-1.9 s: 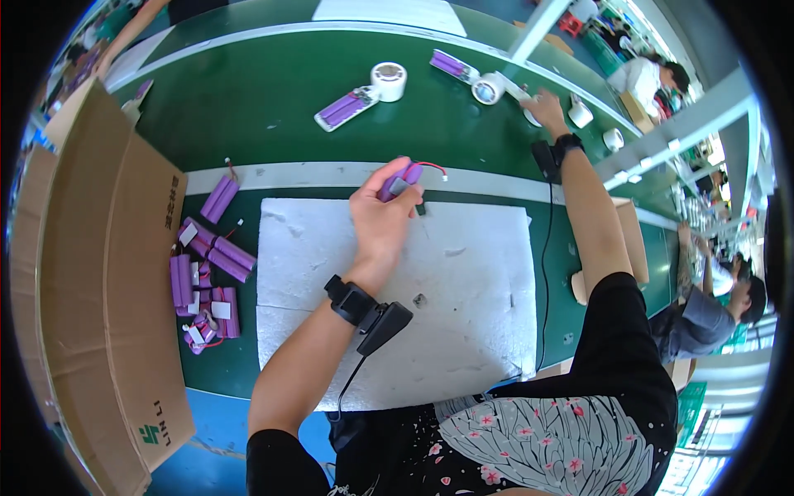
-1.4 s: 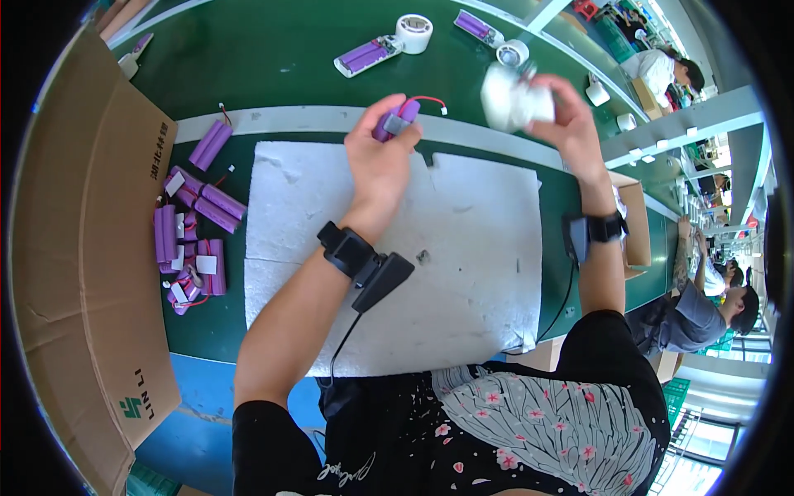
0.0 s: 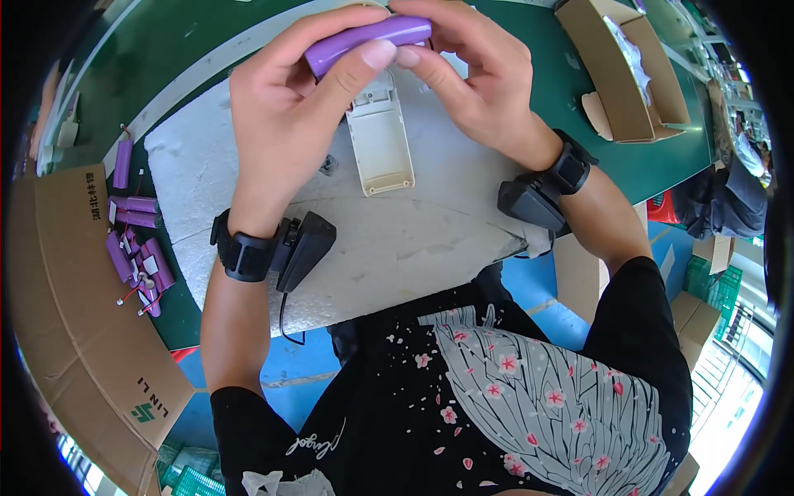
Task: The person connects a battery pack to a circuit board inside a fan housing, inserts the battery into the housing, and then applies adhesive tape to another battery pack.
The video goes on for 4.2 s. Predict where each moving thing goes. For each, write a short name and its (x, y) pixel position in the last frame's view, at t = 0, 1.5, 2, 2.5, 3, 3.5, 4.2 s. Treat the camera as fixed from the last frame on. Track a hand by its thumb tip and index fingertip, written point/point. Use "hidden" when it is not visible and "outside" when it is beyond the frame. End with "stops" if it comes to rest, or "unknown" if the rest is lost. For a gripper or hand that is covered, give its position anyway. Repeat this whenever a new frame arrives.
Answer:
white handheld fan housing: (376, 124) (376, 124) (376, 124) (370, 106) (372, 97) (361, 69) (381, 134)
purple battery pack: (367, 43) (404, 34) (439, 78) (423, 122) (422, 125) (422, 116) (420, 102)
small green circuit board: hidden hidden (329, 116) (350, 131) (353, 116) (348, 116) (335, 106)
left hand: (358, 58)/(343, 14) (400, 69)/(388, 12) (346, 136)/(341, 98) (345, 141)/(363, 119) (360, 132)/(371, 105) (369, 130)/(370, 106) (354, 118)/(352, 102)
right hand: (412, 69)/outside outside (389, 101)/(393, 81) (393, 130)/(390, 122) (391, 129)/(393, 118) (391, 131)/(388, 109) (375, 115)/(368, 101)

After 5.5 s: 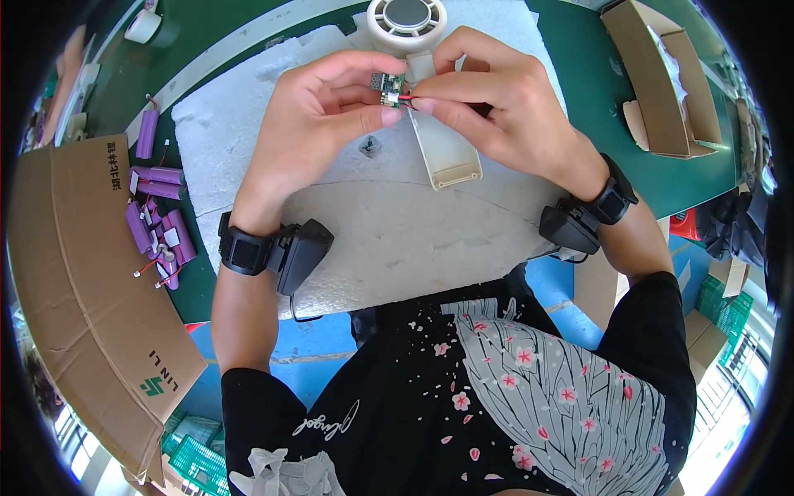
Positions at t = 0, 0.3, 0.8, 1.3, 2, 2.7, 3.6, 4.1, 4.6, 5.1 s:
purple battery pack: (481, 108) (479, 108) (478, 103) (477, 103) (475, 105) (478, 111) (472, 126) (471, 124) (471, 132) (483, 132)
small green circuit board: (390, 88) (396, 80) (402, 83) (396, 78) (400, 78) (408, 79) (423, 77) (428, 77) (424, 79) (429, 90)
left hand: (394, 114)/(402, 72) (396, 112)/(398, 67) (397, 115)/(401, 77) (394, 107)/(394, 66) (395, 111)/(397, 71) (400, 104)/(416, 57) (395, 103)/(407, 68) (400, 105)/(411, 71) (403, 109)/(409, 78) (420, 119)/(418, 76)
right hand: (432, 103)/(424, 94) (433, 110)/(427, 100) (438, 107)/(432, 102) (435, 106)/(427, 98) (437, 106)/(433, 99) (440, 96)/(425, 74) (431, 99)/(420, 57) (430, 98)/(418, 60) (442, 88)/(435, 56) (453, 96)/(449, 73)

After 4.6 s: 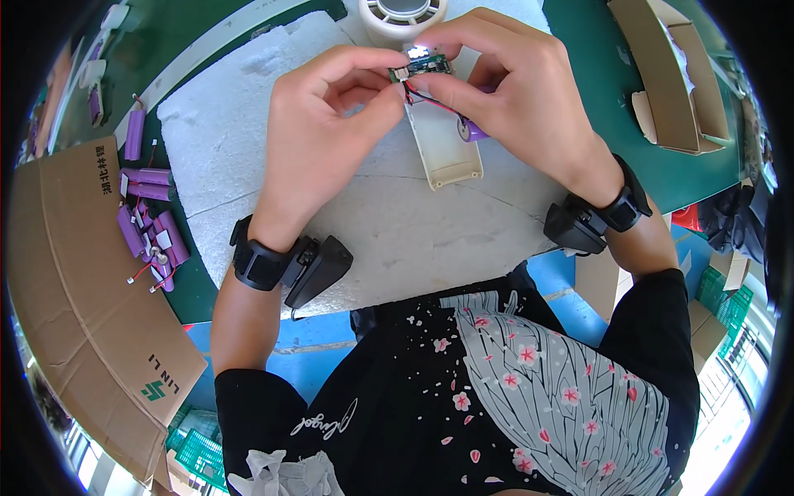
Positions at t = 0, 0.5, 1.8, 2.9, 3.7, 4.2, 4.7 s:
white handheld fan housing: (431, 109) (431, 107) (433, 110) (398, 79) (405, 77) (397, 76) (394, 82)
purple battery pack: (473, 124) (486, 127) (492, 128) (483, 100) (486, 91) (436, 106) (430, 101)
small green circuit board: (421, 67) (426, 79) (424, 80) (380, 55) (382, 54) (393, 51) (389, 54)
left hand: (399, 99)/(405, 65) (418, 110)/(415, 63) (393, 89)/(419, 65) (374, 81)/(384, 40) (389, 76)/(388, 41) (372, 69)/(382, 36) (370, 72)/(383, 42)
right hand: (441, 76)/(433, 42) (453, 85)/(449, 60) (443, 79)/(448, 59) (466, 121)/(425, 65) (516, 158)/(426, 59) (451, 154)/(397, 72) (440, 145)/(423, 101)

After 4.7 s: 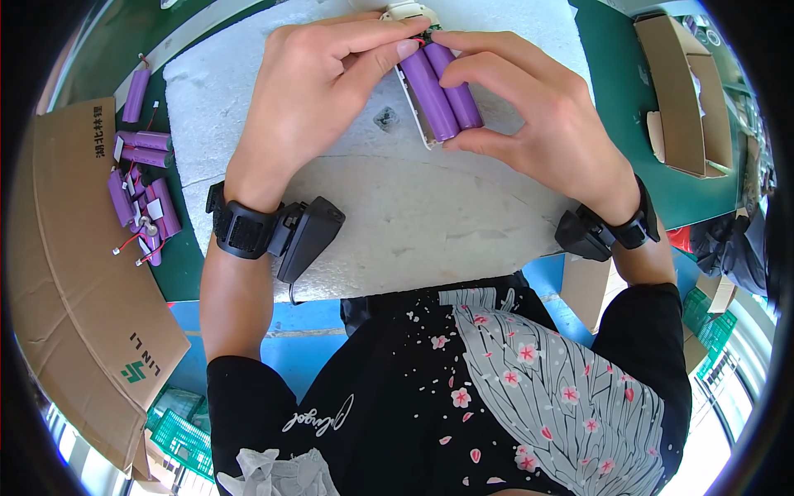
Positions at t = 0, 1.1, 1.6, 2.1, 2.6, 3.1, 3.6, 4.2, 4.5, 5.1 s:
white handheld fan housing: (408, 68) (437, 47) outside outside outside outside outside outside outside hidden
purple battery pack: (440, 92) (453, 101) outside outside outside outside outside outside outside hidden
purple battery pack: (148, 148) (148, 148) (148, 148) (148, 148) (158, 142) (148, 137) outside (451, 14) (448, 29) (436, 36)
left hand: (401, 48)/(418, 20) (421, 87)/(429, 31) (416, 42)/outside outside (152, 153)/(166, 118) (146, 154)/(151, 115) outside outside outside/(466, 11) (450, 10)/(454, 19)
right hand: (463, 133)/(455, 85) (458, 151)/(426, 61) (461, 7)/outside outside outside (445, 32)/(442, 24) (472, 13)/outside (459, 47)/(467, 26) (468, 45)/(469, 51) (462, 54)/(462, 57)

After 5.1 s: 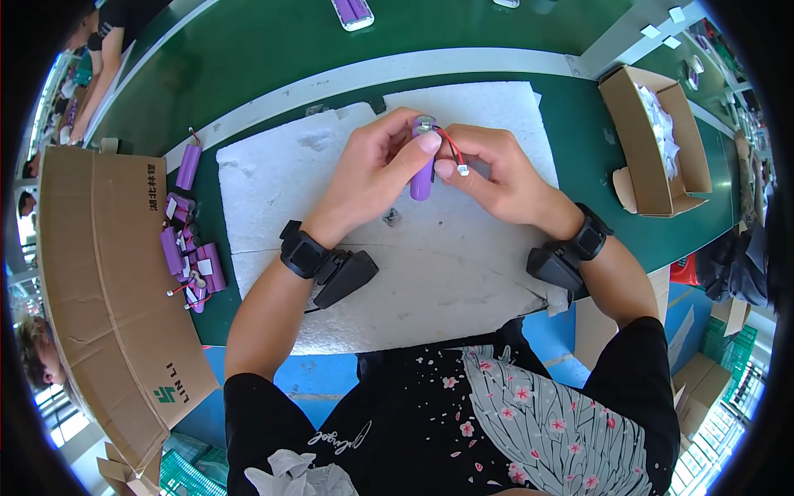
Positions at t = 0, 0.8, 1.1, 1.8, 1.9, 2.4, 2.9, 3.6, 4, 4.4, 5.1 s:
purple battery pack: (423, 159) (426, 168) (422, 166) (423, 166) (424, 166) (425, 167) (427, 167) (426, 162) (428, 154) (425, 147) (428, 137)
left hand: (431, 138)/(438, 138) (435, 144)/(435, 147) (431, 134)/(433, 142) (431, 135)/(436, 139) (430, 135)/(437, 141) (437, 139)/(434, 143) (441, 145)/(437, 143) (441, 144)/(436, 136) (435, 133)/(438, 129) (411, 112)/(430, 110) (438, 169)/(440, 112)
right hand: (442, 170)/(445, 169) (448, 178)/(456, 178) (442, 179)/(453, 179) (441, 173)/(455, 174) (444, 175)/(457, 174) (445, 174)/(458, 176) (446, 174)/(455, 176) (452, 173)/(453, 173) (454, 167)/(451, 167) (455, 153)/(448, 160) (450, 149)/(446, 159)

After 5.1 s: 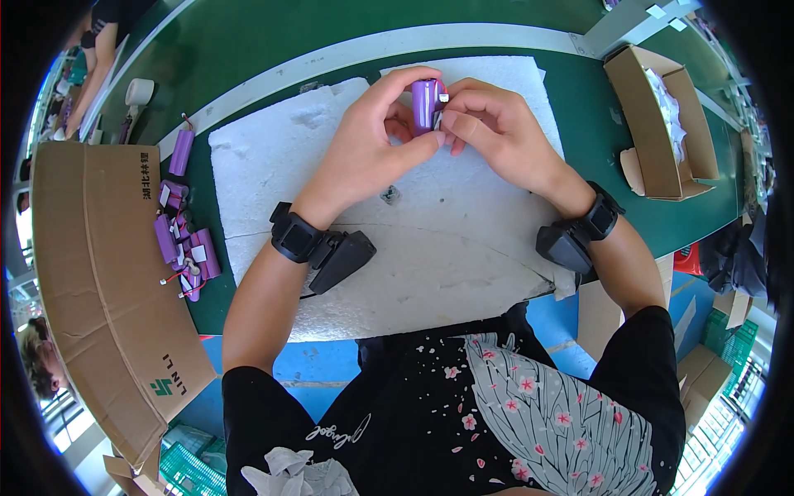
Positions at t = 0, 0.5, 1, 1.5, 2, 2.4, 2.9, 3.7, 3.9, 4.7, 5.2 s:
left hand: (439, 141)/(440, 82) (440, 143)/(440, 81) (434, 143)/(441, 80) (430, 143)/(442, 82) (430, 142)/(444, 83) (427, 142)/(444, 82) (427, 142)/(444, 85) (419, 146)/(443, 85) (418, 143)/(442, 83) (419, 141)/(443, 82) (427, 142)/(443, 83)
right hand: (450, 121)/(447, 131) (447, 122)/(442, 125) (444, 126)/(439, 125) (444, 130)/(440, 128) (442, 130)/(435, 124) (442, 130)/(435, 125) (444, 134)/(439, 130) (443, 135)/(436, 129) (442, 134)/(435, 129) (442, 134)/(439, 129) (439, 127)/(440, 122)

